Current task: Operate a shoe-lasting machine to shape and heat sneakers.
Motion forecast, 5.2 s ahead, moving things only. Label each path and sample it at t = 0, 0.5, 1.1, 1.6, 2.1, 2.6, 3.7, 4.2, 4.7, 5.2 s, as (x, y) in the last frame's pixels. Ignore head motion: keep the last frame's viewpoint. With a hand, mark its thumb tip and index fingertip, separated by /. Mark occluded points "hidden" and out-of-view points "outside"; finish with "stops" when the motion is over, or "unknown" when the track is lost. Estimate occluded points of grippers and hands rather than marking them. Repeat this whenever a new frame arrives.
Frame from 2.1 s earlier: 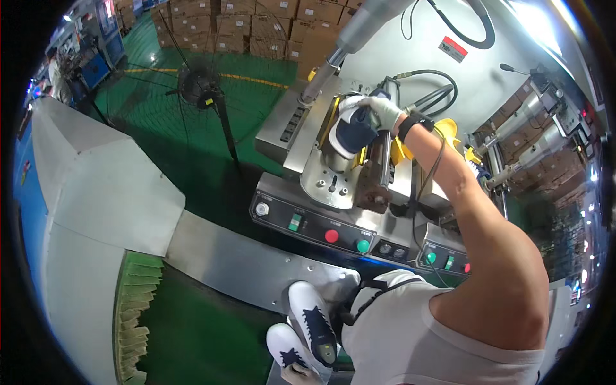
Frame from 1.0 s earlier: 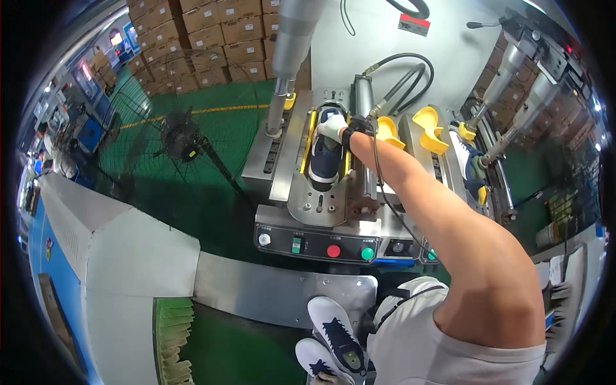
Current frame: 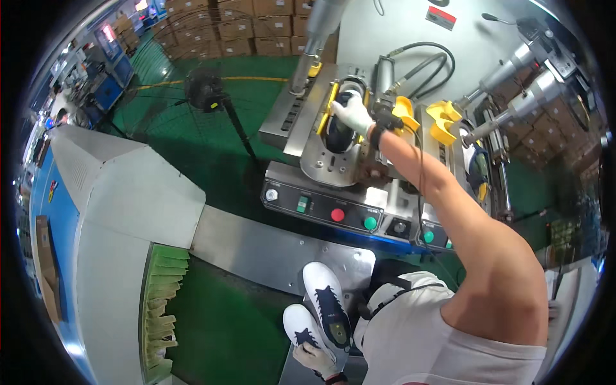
white and navy sneaker: (305, 334) (306, 335) (303, 338) (307, 337) (308, 329) (308, 322) (456, 308) (537, 314) (533, 309) (543, 321)
white and navy sneaker: (327, 303) (327, 303) (327, 303) (329, 304) (330, 303) (335, 285) (501, 343) (524, 366) (517, 362) (528, 363)
left hand: (305, 344)/(304, 346) (302, 343)/(300, 343) (321, 378)/(301, 382) (308, 355)/(302, 348) (335, 352)/(305, 349) (326, 346)/(305, 344) (440, 334)/(444, 312) (535, 322)/(545, 307) (543, 315)/(549, 303) (428, 310)/(423, 302)
right hand: (334, 102)/(346, 92) (361, 238)/(360, 210) (386, 298)/(382, 282) (336, 311)/(331, 303) (341, 312)/(342, 287) (331, 304)/(348, 289) (491, 361)/(495, 348) (518, 368)/(512, 377) (528, 358)/(523, 368) (474, 322)/(470, 311)

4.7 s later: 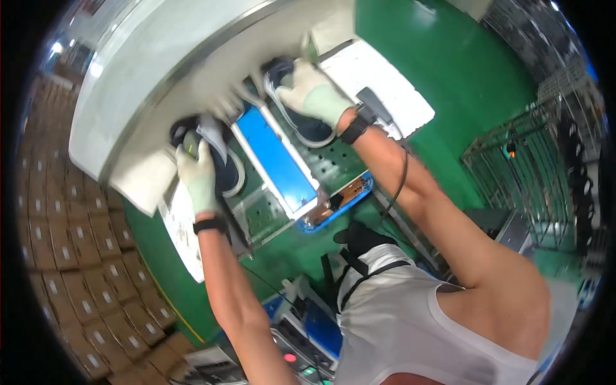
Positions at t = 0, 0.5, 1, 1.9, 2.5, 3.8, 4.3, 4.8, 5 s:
white and navy sneaker: (212, 154) (189, 126) stops
white and navy sneaker: (298, 104) (259, 69) stops
white and navy sneaker: (225, 380) (225, 380) (225, 380) hidden hidden (213, 367) outside outside outside
white and navy sneaker: hidden hidden (486, 343) (488, 333) (448, 352) (244, 331) (256, 326) outside outside
left hand: (203, 141)/(182, 142) (340, 327)/(335, 327) (463, 305)/(468, 303) (502, 335)/(504, 331) (453, 355)/(453, 352) (203, 364)/(205, 361) (209, 384)/(208, 382) outside outside
right hand: (279, 88)/(297, 66) (320, 311)/(309, 305) (339, 311)/(331, 309) (329, 308)/(330, 302) (432, 355)/(419, 365) (266, 334)/(254, 318) (282, 322)/(263, 307) (238, 377)/(226, 367) (214, 384)/(208, 376)

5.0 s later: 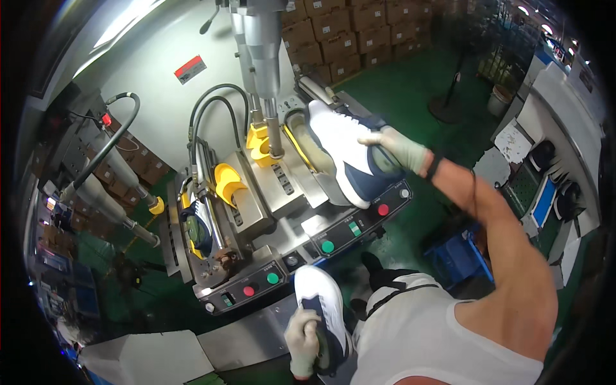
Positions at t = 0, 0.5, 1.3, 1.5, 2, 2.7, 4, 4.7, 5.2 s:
white and navy sneaker: (322, 316) (312, 352) (314, 353) (312, 351) (312, 353) (307, 347) stops
white and navy sneaker: (354, 152) (312, 142) (312, 144) (312, 144) (304, 149) (314, 135) stops
left hand: (311, 321)/(315, 320) (305, 360)/(307, 358) (320, 358)/(307, 367) (325, 360)/(310, 369) (324, 360)/(309, 370) (326, 340)/(317, 355) outside outside outside
right hand: (359, 141)/(355, 137) (300, 137)/(302, 125) (311, 144)/(316, 127) (319, 158)/(321, 138) (308, 155)/(311, 137) (336, 263)/(315, 248) (423, 271)/(427, 269) (330, 357)/(321, 347) outside/(284, 375)

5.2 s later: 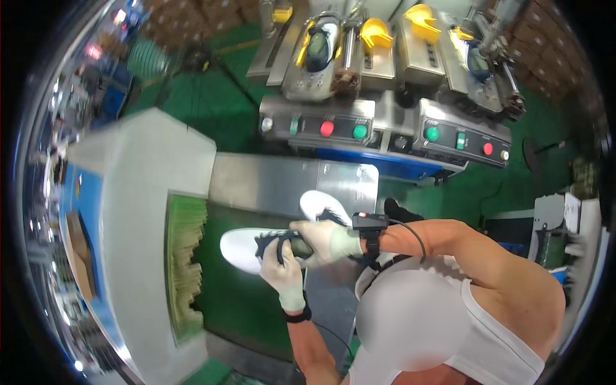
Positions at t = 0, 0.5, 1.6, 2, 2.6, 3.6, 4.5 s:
white and navy sneaker: (321, 44) (321, 44) (309, 13) (291, 191) (317, 272) (315, 264) (311, 263)
white and navy sneaker: (325, 210) (325, 210) (325, 210) (325, 210) (325, 210) (325, 210) (336, 226)
white and navy sneaker: (269, 249) (401, 116) (417, 71) (324, 42) (330, 52) (319, 40) (319, 40)
left hand: (287, 240)/(283, 237) (311, 61)/(304, 42) (267, 21)/(275, 28) (270, 206)/(276, 207) (304, 281)/(310, 281) (305, 265)/(306, 267) (332, 268)/(316, 280)
right hand: (304, 261)/(301, 232) (411, 148)/(392, 135) (438, 100)/(426, 89) (327, 29)/(326, 34) (318, 37)/(325, 35) (367, 162)/(352, 138) (356, 249)/(359, 216)

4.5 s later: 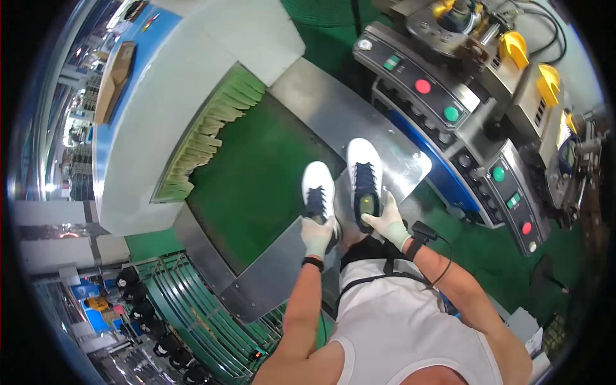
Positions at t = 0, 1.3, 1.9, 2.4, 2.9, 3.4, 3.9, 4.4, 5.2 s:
white and navy sneaker: (319, 200) (377, 176) (515, 313) (490, 315) (506, 379) stops
white and navy sneaker: (365, 183) (403, 261) (401, 381) (401, 366) outside stops
white and navy sneaker: hidden hidden hidden hidden hidden hidden (204, 173) (212, 173) (355, 158)
left hand: (333, 217)/(311, 218) (333, 207)/(348, 187) (450, 383)/(486, 371) outside/(487, 380) (308, 159)/(305, 158) (238, 197)/(233, 194) (191, 170)/(189, 170) (193, 176)/(192, 177) (372, 177)/(372, 172)
right hand: (365, 215)/(388, 191) (358, 328)/(390, 319) outside outside (415, 264)/(424, 255) (423, 245)/(430, 240) (449, 254)/(448, 258) (419, 228)/(424, 227) (360, 198)/(375, 184)

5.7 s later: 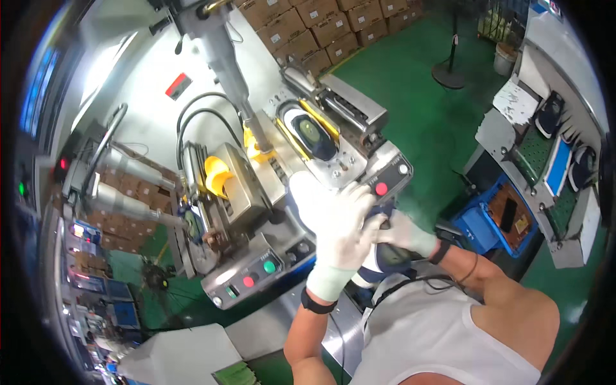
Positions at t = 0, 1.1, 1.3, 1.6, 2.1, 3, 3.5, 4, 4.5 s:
white and navy sneaker: (308, 132) (305, 122) (292, 119) (289, 228) (307, 327) (311, 330) (314, 335) (308, 333) (307, 332)
white and navy sneaker: (346, 231) (420, 177) (412, 178) (371, 147) (310, 130) (291, 131) (289, 137) (296, 132) (294, 134)
left hand: (369, 216)/(365, 197) (300, 118)/(300, 121) (280, 123)/(284, 123) (271, 249)/(285, 246) (306, 339)/(311, 336) (322, 339)/(316, 345) (332, 345)/(313, 353) (332, 336)/(315, 346) (329, 328)/(309, 342)
right hand: (372, 236)/(363, 221) (445, 200)/(436, 190) (441, 198)/(433, 186) (397, 153)/(391, 136) (297, 123)/(302, 113) (291, 121)/(292, 114) (299, 142)/(299, 133) (300, 136)/(299, 121) (337, 246)/(314, 227)

